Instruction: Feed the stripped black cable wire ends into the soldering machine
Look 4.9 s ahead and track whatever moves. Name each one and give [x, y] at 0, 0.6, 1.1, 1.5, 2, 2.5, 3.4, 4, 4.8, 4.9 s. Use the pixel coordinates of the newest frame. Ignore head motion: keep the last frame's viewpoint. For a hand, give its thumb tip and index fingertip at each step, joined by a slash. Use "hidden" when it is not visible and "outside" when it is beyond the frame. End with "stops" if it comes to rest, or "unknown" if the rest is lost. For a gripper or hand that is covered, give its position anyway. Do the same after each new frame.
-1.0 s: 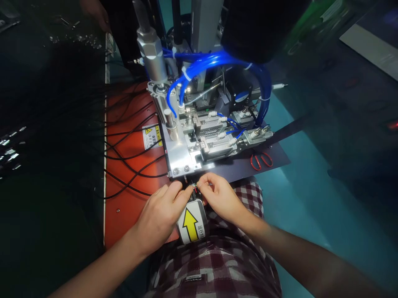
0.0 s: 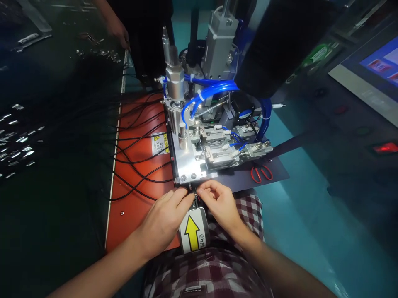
right hand: [199, 189]/[200, 193] [202, 190]/[202, 197] [202, 189]/[203, 197] [202, 189]/[203, 195] [205, 186]/[205, 193] [202, 190]/[202, 195] [205, 194]/[204, 201] [201, 188]/[203, 196] stops

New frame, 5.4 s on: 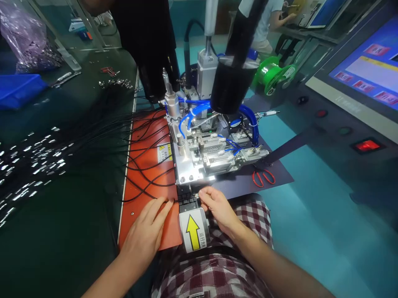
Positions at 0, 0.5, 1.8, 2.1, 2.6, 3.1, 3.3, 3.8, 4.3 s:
black cable with stripped end: hidden hidden [174, 235] [175, 233] [212, 212] [210, 208] [207, 207] [203, 205] [206, 209]
left hand: [159, 219]/[173, 204] [161, 215]/[173, 199] [160, 234]/[164, 238] [154, 242]/[152, 246] [211, 213]/[212, 219] [206, 211]/[209, 216] [204, 210]/[208, 218] [205, 206]/[205, 215] [207, 208]/[204, 213]
right hand: [199, 189]/[201, 198] [224, 193]/[222, 202] [224, 200]/[213, 215] [219, 218]/[213, 220] [214, 219]/[215, 217] [219, 202]/[215, 214] [219, 198]/[216, 204] [205, 205]/[209, 209] [203, 213]/[208, 223]

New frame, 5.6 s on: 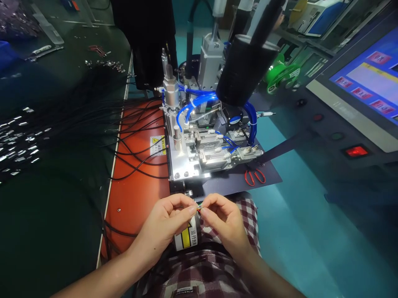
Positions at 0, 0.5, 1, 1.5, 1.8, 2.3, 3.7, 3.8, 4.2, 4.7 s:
black cable with stripped end: [198, 208] [198, 210] [200, 212] [203, 216] [200, 211] [200, 211] [191, 203] [188, 197] [190, 192] [191, 192]
left hand: [198, 204]/[197, 214] [199, 206]/[197, 216] [200, 208]/[198, 217] [204, 215]/[201, 223] [202, 210]/[200, 217] [202, 208]/[198, 216] [188, 207]/[190, 205] [181, 201]/[187, 202] [177, 201]/[189, 194] [177, 200]/[189, 193]
right hand: [201, 210]/[203, 212] [203, 214]/[204, 220] [202, 210]/[205, 215] [205, 207]/[208, 214] [203, 212]/[207, 218] [203, 209]/[203, 211] [199, 198]/[205, 208] [197, 191]/[202, 200] [194, 188]/[197, 195] [194, 188]/[197, 194]

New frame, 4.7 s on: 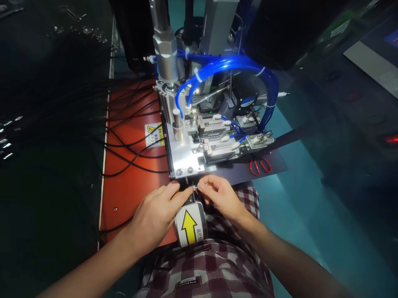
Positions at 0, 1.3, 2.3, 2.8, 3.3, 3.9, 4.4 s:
black cable with stripped end: [194, 188] [194, 193] [192, 195] [193, 196] [195, 193] [194, 189] [194, 184]
right hand: [197, 184]/[201, 190] [196, 184]/[200, 191] [196, 184]/[201, 191] [199, 194]/[201, 200] [200, 183]/[201, 190] [196, 181]/[201, 190] [197, 180]/[199, 191]

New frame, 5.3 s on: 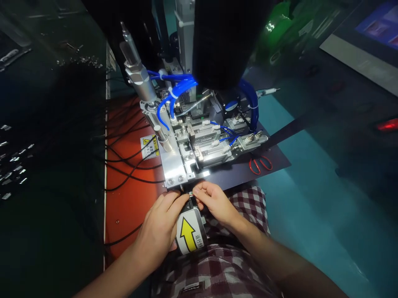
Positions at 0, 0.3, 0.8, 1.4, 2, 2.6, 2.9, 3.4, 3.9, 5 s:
black cable with stripped end: [190, 195] [190, 196] [136, 198] stops
black cable with stripped end: hidden hidden hidden hidden [149, 268] [194, 220] [193, 216] [189, 215] stops
left hand: [176, 211]/[189, 198] [179, 209]/[190, 197] [150, 236]/[154, 210] [148, 226]/[153, 202] [128, 280]/[140, 272] [189, 234]/[196, 227] [189, 221]/[197, 225] [188, 219]/[192, 222] [187, 206]/[184, 217] [188, 216]/[187, 220]
right hand: [192, 187]/[196, 196] [192, 188]/[197, 197] [192, 190]/[196, 199] [212, 187]/[209, 194] [220, 195]/[218, 202] [202, 216]/[199, 215] [205, 209]/[201, 214] [191, 216]/[196, 216] [187, 220]/[193, 226] [191, 211]/[195, 218]

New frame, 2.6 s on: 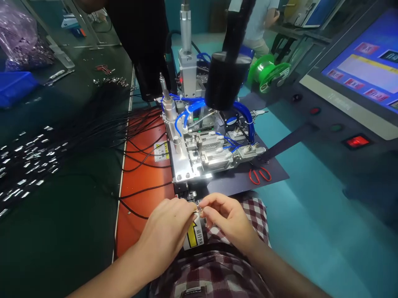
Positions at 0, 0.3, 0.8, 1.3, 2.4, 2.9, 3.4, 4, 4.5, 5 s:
black cable with stripped end: [198, 209] [197, 205] [193, 204] [193, 204] [193, 205] [194, 208] [193, 205] stops
left hand: [193, 219]/[199, 215] [194, 207]/[200, 213] [193, 207]/[196, 211] [193, 195]/[189, 205] [193, 204]/[192, 209] [195, 207]/[192, 213] [193, 203]/[190, 210] stops
right hand: [204, 206]/[202, 206] [207, 198]/[204, 205] [196, 204]/[199, 207] [191, 209]/[196, 215] [196, 201]/[199, 208] [196, 203]/[199, 209] [194, 207]/[196, 211] [192, 204]/[195, 207] [193, 202]/[196, 208] [195, 204]/[196, 211]

